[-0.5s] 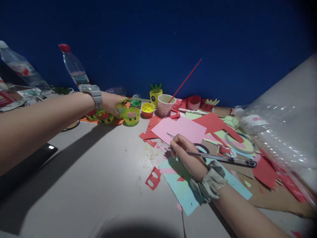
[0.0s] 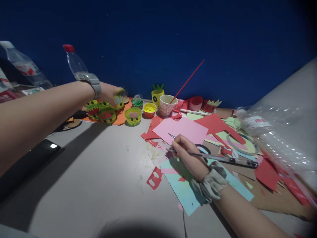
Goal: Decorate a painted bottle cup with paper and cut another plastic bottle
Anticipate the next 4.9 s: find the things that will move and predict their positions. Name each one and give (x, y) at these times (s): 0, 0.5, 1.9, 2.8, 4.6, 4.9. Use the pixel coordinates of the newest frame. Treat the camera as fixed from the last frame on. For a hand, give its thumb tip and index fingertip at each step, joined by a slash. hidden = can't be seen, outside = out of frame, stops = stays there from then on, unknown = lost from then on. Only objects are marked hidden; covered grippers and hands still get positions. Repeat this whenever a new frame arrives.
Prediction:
yellow-green painted bottle cup with pink paper: (133, 116) (133, 116) (123, 110) (120, 110) stops
black-handled scissors: (192, 146) (193, 147) (194, 148) (196, 131) hidden (190, 138)
black and clear pen: (222, 159) (222, 159) (223, 160) (227, 149) hidden hidden

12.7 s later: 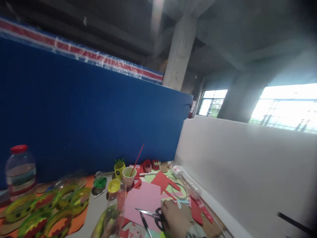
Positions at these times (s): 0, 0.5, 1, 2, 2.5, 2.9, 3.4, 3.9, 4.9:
black-handled scissors: (154, 215) (148, 218) (143, 221) (147, 223) (147, 223) (148, 223) (146, 228) (148, 232) (146, 233)
black and clear pen: (146, 226) (146, 234) outside outside outside stops
clear plastic bottle without label: hidden hidden (129, 209) (121, 206) (119, 206) (117, 206) (113, 209) (112, 209) (130, 211)

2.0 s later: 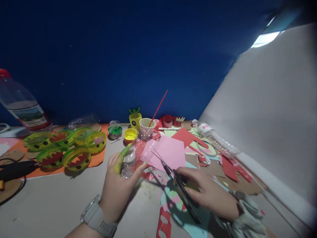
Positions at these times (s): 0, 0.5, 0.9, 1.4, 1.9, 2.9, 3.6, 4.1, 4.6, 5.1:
black-handled scissors: (170, 171) (171, 171) (172, 170) (169, 174) (172, 178) (171, 179) (170, 156) (189, 159) (190, 162) (197, 163)
black and clear pen: (186, 198) (182, 194) (181, 193) (178, 190) (180, 192) (180, 191) hidden hidden hidden hidden
clear plastic bottle without label: (137, 153) (135, 153) (134, 153) (130, 155) (131, 156) (149, 159) (152, 175) (160, 189) (161, 184) (164, 184)
left hand: (142, 162)/(132, 145) (139, 161)/(129, 145) (139, 158)/(128, 144) (142, 160)/(131, 145) (144, 163)/(133, 148) (149, 172)/(140, 150) (164, 189)/(157, 157) (169, 201)/(169, 163) (174, 198)/(170, 161) (174, 201)/(170, 167)
right hand: (181, 187)/(183, 188) (177, 179)/(189, 186) (178, 177)/(189, 185) (179, 187)/(184, 189) (184, 194)/(191, 195) (184, 195)/(191, 195) (157, 185)/(152, 157) (167, 196)/(161, 162) (168, 194)/(161, 171) (186, 206)/(162, 159)

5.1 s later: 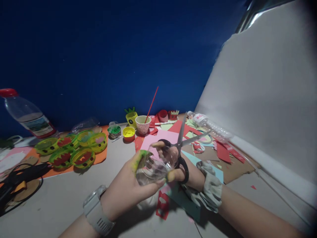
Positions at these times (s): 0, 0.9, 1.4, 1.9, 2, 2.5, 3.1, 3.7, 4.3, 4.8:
black-handled scissors: (179, 146) (182, 149) (182, 149) (177, 146) (182, 143) (175, 154) (168, 157) (166, 156) (166, 149) (166, 160)
clear plastic bottle without label: (154, 167) (155, 169) (156, 169) (150, 187) (144, 171) (146, 157) (143, 161) (145, 166) (145, 164) (141, 160)
left hand: (163, 180)/(159, 154) (164, 177)/(159, 157) (167, 182)/(159, 158) (150, 172)/(161, 173) (148, 160)/(153, 159) (149, 165)/(140, 157) (151, 169)/(144, 153) (152, 172)/(145, 152) (152, 171)/(147, 155) (147, 165)/(141, 155)
right hand: (168, 178)/(153, 148) (165, 175)/(161, 153) (169, 181)/(159, 153) (179, 171)/(155, 151) (175, 153)/(160, 142) (155, 158)/(157, 159) (152, 164)/(154, 163) (153, 167)/(148, 164) (156, 167)/(148, 166) (151, 165)/(151, 164)

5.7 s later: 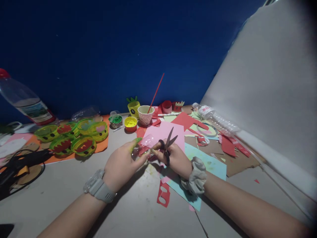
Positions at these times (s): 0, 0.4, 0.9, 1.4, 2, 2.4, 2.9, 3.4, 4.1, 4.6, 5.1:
black-handled scissors: (165, 147) (168, 144) (168, 143) (165, 144) (168, 146) (164, 147) (171, 149) (172, 153) (170, 159) (168, 168) (165, 171)
clear plastic bottle without label: (143, 149) (143, 147) (144, 146) (145, 148) (145, 150) (147, 149) (147, 144) (133, 146) (128, 151) (127, 162) (129, 163)
left hand: (148, 152)/(143, 142) (147, 151)/(143, 141) (148, 152)/(144, 144) (149, 154)/(146, 145) (150, 155)/(145, 144) (149, 155)/(145, 145) (148, 154)/(142, 137) (141, 150)/(146, 136) (143, 153)/(149, 138) (140, 159)/(141, 145) (142, 161)/(142, 153)
right hand: (152, 151)/(152, 152) (154, 148)/(154, 152) (154, 147)/(156, 151) (152, 149)/(156, 153) (154, 149)/(155, 154) (156, 149)/(156, 151) (156, 150)/(153, 149) (156, 151)/(153, 149) (154, 157)/(156, 159) (153, 162)/(151, 163) (152, 163)/(147, 165)

